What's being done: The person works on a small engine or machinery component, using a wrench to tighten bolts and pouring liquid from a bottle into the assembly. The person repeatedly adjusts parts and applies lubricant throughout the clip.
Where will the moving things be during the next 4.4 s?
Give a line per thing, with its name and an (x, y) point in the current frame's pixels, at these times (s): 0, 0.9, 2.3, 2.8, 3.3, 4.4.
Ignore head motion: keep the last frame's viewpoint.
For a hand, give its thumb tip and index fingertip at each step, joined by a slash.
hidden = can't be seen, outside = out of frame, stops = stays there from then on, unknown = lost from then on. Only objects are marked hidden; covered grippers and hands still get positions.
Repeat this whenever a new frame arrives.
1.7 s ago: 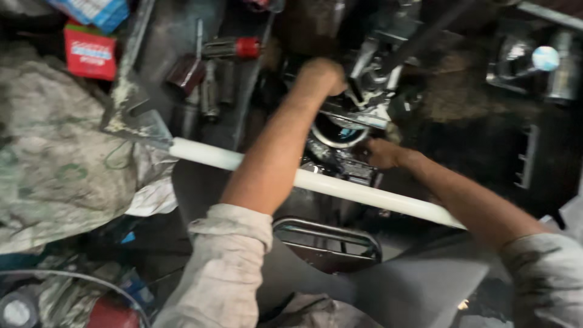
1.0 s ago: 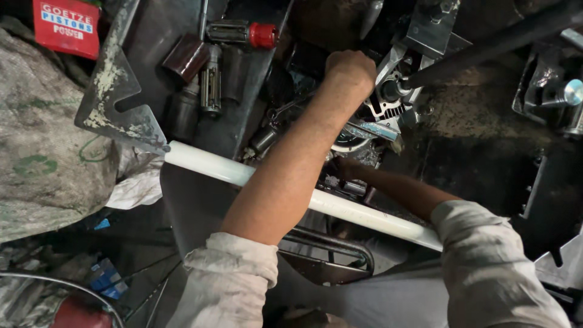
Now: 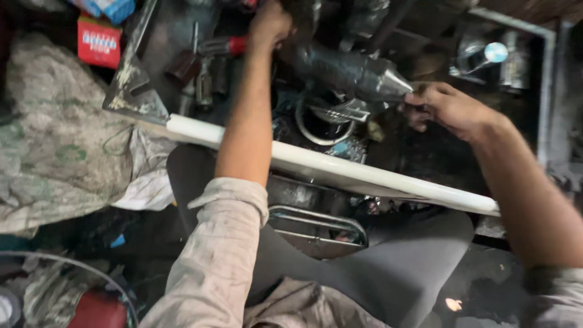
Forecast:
dark plastic bottle with blue cap: (351, 73) outside outside outside outside outside
left hand: (297, 26)/(292, 7) outside outside outside (358, 2)/outside (375, 12)/outside
right hand: (406, 95)/(408, 107) (396, 122)/(393, 118) (388, 111)/(384, 106) stops

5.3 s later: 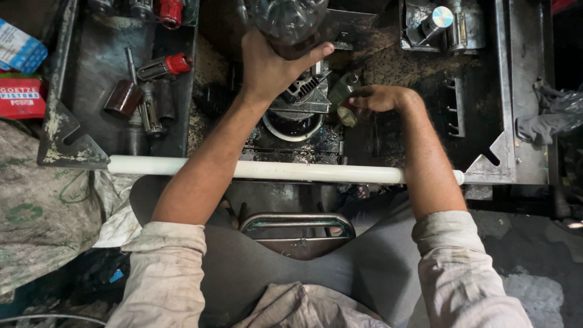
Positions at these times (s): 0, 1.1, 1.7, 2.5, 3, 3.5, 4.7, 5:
dark plastic bottle with blue cap: (287, 23) (270, 18) (268, 20) (268, 20) (270, 22) (269, 20) (274, 21) (261, 14)
left hand: (327, 56)/(304, 26) (307, 33)/outside (305, 32)/outside (303, 33)/outside (305, 34)/outside (304, 32)/outside (313, 39)/(295, 22) (302, 25)/(280, 5)

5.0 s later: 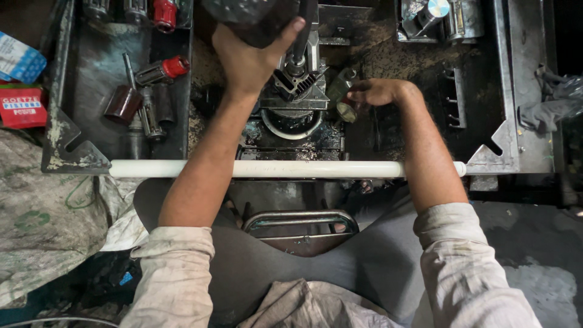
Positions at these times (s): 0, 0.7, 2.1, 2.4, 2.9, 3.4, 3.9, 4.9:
dark plastic bottle with blue cap: (255, 18) (315, 43) hidden (246, 136) stops
left hand: (296, 30)/(274, 11) (312, 88)/(309, 42) (273, 130)/(262, 114) (268, 124)/(252, 121) (268, 94)/(256, 99) (275, 90)/(258, 72) (278, 85)/(264, 55) (285, 85)/(267, 51)

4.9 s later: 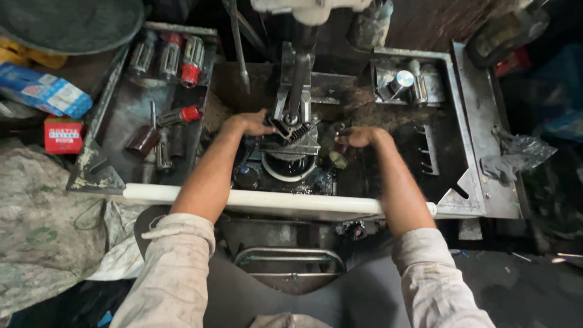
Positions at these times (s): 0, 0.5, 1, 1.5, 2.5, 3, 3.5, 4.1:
left hand: (282, 133)/(269, 107) (282, 129)/(279, 103) (281, 127)/(272, 112) (275, 142)/(268, 136) (272, 142)/(259, 134) (273, 133)/(268, 126) (278, 125)/(277, 107) (282, 142)/(290, 107)
right hand: (332, 142)/(334, 141) (324, 136)/(323, 130) (321, 135)/(315, 129) (326, 151)/(319, 144) (342, 127)/(338, 119) (544, 242)/(555, 232) (520, 226)/(531, 210) (293, 114)/(295, 103)

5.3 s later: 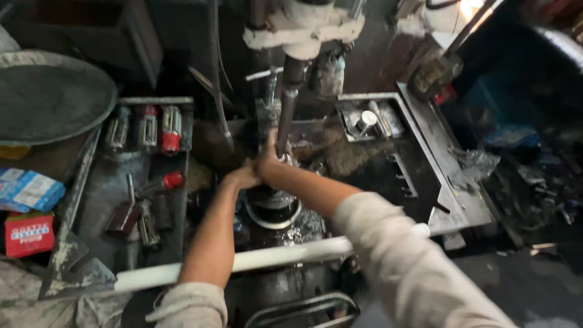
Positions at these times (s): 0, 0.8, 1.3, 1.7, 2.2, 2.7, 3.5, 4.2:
dark plastic bottle with blue cap: (240, 231) (240, 231) (240, 231) (240, 231) (240, 231) (240, 231) (240, 231) (255, 190)
long steel drive shaft: (285, 123) (286, 113) (292, 125) (349, 130) (357, 174) (360, 175) stops
cylindrical metal honing head: hidden (275, 160) (274, 162) (273, 141) (144, 132) (114, 156) (171, 163) hidden
left hand: (264, 180)/(271, 152) (285, 174)/(274, 151) (283, 171)/(272, 154) (285, 140)/(264, 135) (161, 129)/(135, 130) (132, 137)/(94, 143) (181, 151)/(164, 146) (190, 142)/(180, 142)
right hand: (279, 167)/(276, 153) (273, 103)/(273, 117) (280, 113)/(283, 118) (343, 111)/(341, 115) (363, 150)/(352, 168) (358, 144)/(352, 161) (253, 206)/(252, 200) (269, 149)/(266, 145)

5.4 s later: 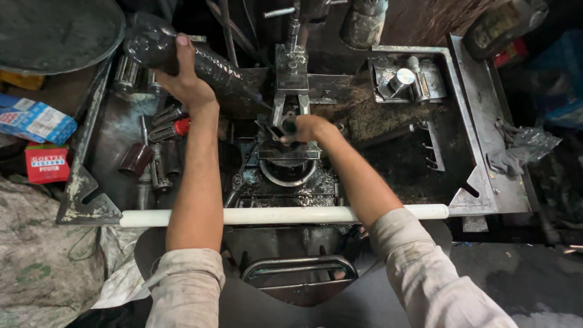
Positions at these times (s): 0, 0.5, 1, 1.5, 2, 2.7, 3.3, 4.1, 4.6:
dark plastic bottle with blue cap: (199, 69) (196, 66) (196, 65) (196, 60) (288, 93) (246, 85) (187, 73) stops
small shiny piston: (401, 80) (401, 80) (401, 80) (401, 80) (399, 77) (395, 66) (308, 117) (306, 113) (310, 112)
left hand: (182, 40)/(172, 34) (179, 40)/(171, 34) (177, 39)/(175, 35) (201, 48)/(179, 37) (312, 110)/(299, 76) (269, 97)/(232, 65) (178, 58)/(158, 46) (192, 60)/(162, 47) (151, 60)/(164, 40)
right hand: (284, 147)/(293, 135) (287, 151)/(297, 136) (285, 147)/(289, 136) (311, 113)/(311, 103) (388, 73)/(411, 54) (384, 61)/(407, 45) (309, 130)/(304, 108) (300, 119)/(299, 104) (307, 112)/(306, 108)

